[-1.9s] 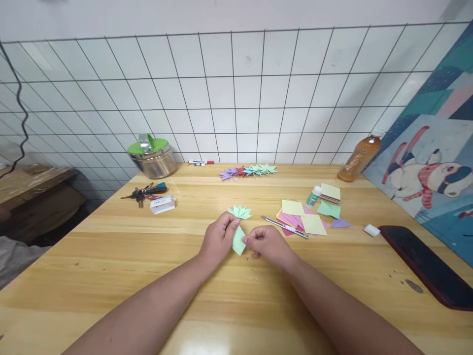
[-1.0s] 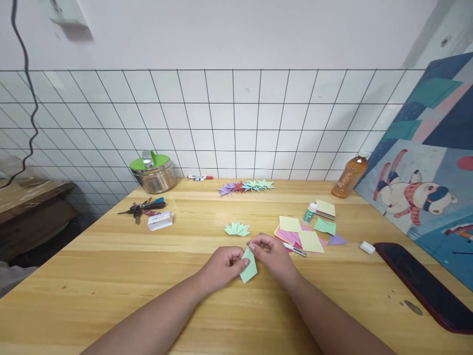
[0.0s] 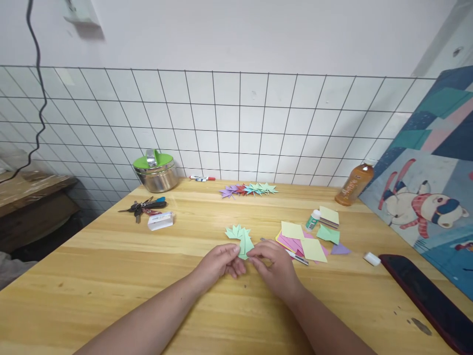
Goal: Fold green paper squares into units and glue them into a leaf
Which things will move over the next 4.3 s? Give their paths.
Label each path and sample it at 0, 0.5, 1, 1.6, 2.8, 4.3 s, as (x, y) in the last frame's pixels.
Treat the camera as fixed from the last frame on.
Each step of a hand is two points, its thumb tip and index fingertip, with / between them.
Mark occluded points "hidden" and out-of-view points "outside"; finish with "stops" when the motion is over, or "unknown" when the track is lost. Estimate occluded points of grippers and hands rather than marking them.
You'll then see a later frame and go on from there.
left hand: (243, 248)/(244, 260) (249, 258)/(248, 262) (244, 253)/(246, 259) (247, 256)/(246, 261) (250, 265)/(248, 270) (249, 258)/(249, 251)
right hand: (251, 258)/(246, 258) (251, 252)/(253, 257) (249, 250)/(251, 253) (248, 252)/(255, 258) stops

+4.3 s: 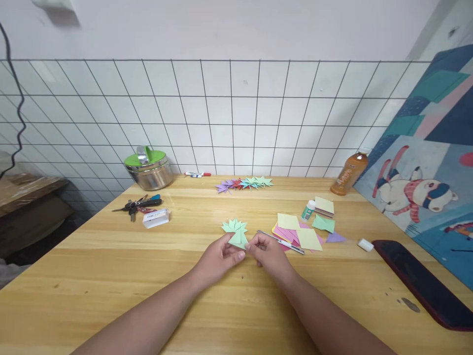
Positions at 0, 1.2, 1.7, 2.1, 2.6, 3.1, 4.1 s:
folded green paper unit: (239, 239) (242, 246) (240, 249) (240, 250) (242, 257) (245, 253) (245, 253)
left hand: (245, 250)/(245, 244) (240, 248)/(243, 239) (235, 249)/(238, 229) (229, 233)/(237, 234) (241, 243)/(239, 246) (241, 246)/(239, 247) (242, 250)/(241, 253)
right hand: (245, 245)/(250, 250) (246, 247)/(243, 243) (248, 244)/(243, 235) (248, 246)/(243, 248) (245, 250)/(243, 243) (248, 246)/(248, 248) (247, 242)/(244, 249)

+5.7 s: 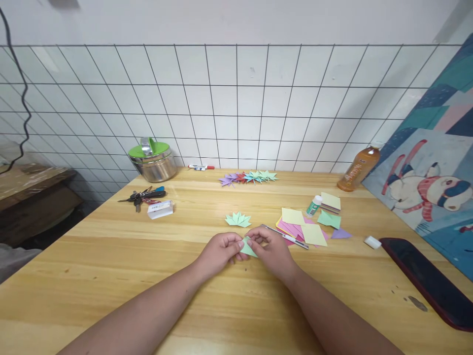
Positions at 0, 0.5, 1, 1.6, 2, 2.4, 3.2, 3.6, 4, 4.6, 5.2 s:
folded green paper unit: (248, 248) (248, 254) (247, 253) (251, 257) (250, 251) (245, 247) (246, 235) stops
left hand: (248, 243)/(246, 252) (245, 243)/(244, 253) (247, 241)/(244, 253) (247, 246)/(246, 257) (244, 244)/(245, 253) (246, 239)/(242, 247) (243, 238)/(241, 240) (244, 240)/(243, 242) (247, 240)/(246, 244) (251, 241)/(246, 245) (250, 242)/(243, 246)
right hand: (249, 241)/(247, 239) (249, 245)/(245, 245) (251, 241)/(244, 239) (247, 246)/(252, 251) (250, 242)/(253, 249) (255, 240)/(252, 234) (251, 248)/(241, 245) (246, 243)/(247, 243) (246, 238)/(251, 240) (248, 236)/(254, 224) (247, 237)/(253, 243)

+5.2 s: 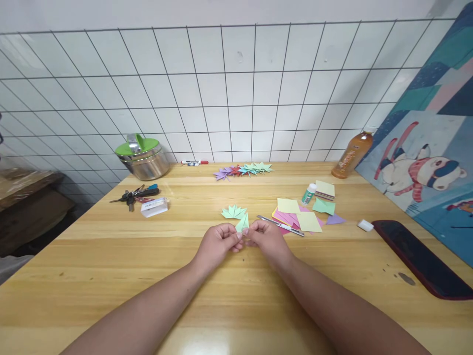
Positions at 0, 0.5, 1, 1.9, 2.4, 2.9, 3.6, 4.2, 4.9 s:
folded green paper unit: (242, 224) (245, 230) (245, 238) (240, 241) (239, 230) (242, 229) (238, 230) stops
left hand: (245, 233)/(239, 238) (248, 243)/(240, 247) (248, 246)/(239, 252) (246, 236)/(239, 248) (239, 227)/(239, 231) (243, 235)/(240, 234) (242, 233)/(241, 232) (242, 233)/(239, 229) (245, 237)/(244, 227)
right hand: (242, 228)/(249, 235) (241, 235)/(249, 240) (248, 226)/(254, 234) (242, 232)/(244, 237) (243, 234)/(244, 232) (247, 237)/(243, 233) (250, 232)/(245, 228) (250, 235)/(241, 234) (246, 235)/(243, 219)

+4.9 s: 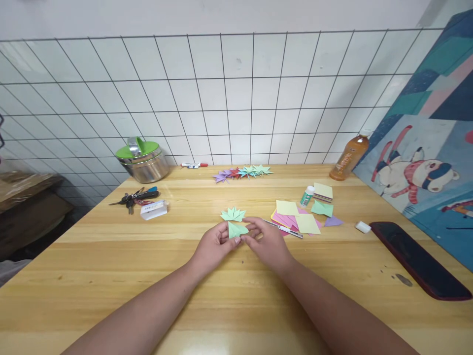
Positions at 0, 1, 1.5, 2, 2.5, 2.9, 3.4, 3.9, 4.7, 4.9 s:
left hand: (244, 239)/(243, 229) (244, 237)/(242, 233) (242, 236)/(239, 221) (240, 235)/(237, 218) (244, 236)/(244, 234) (246, 241)/(239, 245) (244, 242)/(236, 245) (245, 236)/(244, 239) (231, 226)/(232, 228) (233, 227)/(235, 225)
right hand: (245, 237)/(242, 221) (244, 235)/(240, 231) (245, 236)/(237, 234) (245, 234)/(239, 226) (243, 231)/(244, 235) (242, 232)/(246, 238) (245, 229)/(248, 232) (247, 225)/(250, 231) (246, 230)/(252, 235) (249, 225)/(256, 232)

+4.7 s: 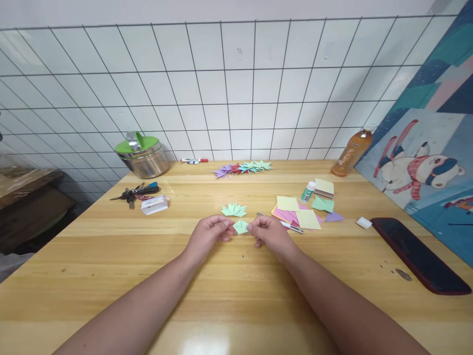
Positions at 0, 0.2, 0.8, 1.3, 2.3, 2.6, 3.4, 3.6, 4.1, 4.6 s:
folded green paper unit: (241, 227) (245, 220) (244, 231) (245, 239) (244, 236) (242, 236) (241, 237) (239, 238) stops
left hand: (232, 221)/(233, 223) (234, 222)/(236, 220) (244, 233)/(243, 234) (243, 236)/(242, 239) (240, 233)/(240, 232) (240, 230)/(238, 227) (241, 232)/(241, 226) (241, 231)/(240, 228) (242, 232)/(240, 229) (242, 234)/(241, 232)
right hand: (247, 225)/(252, 230) (250, 220)/(256, 227) (242, 233)/(240, 226) (248, 226)/(248, 235) (252, 231)/(246, 229) (254, 232)/(244, 224) (249, 234)/(242, 220) (246, 233)/(241, 229) (247, 235)/(242, 234) (245, 237)/(244, 236)

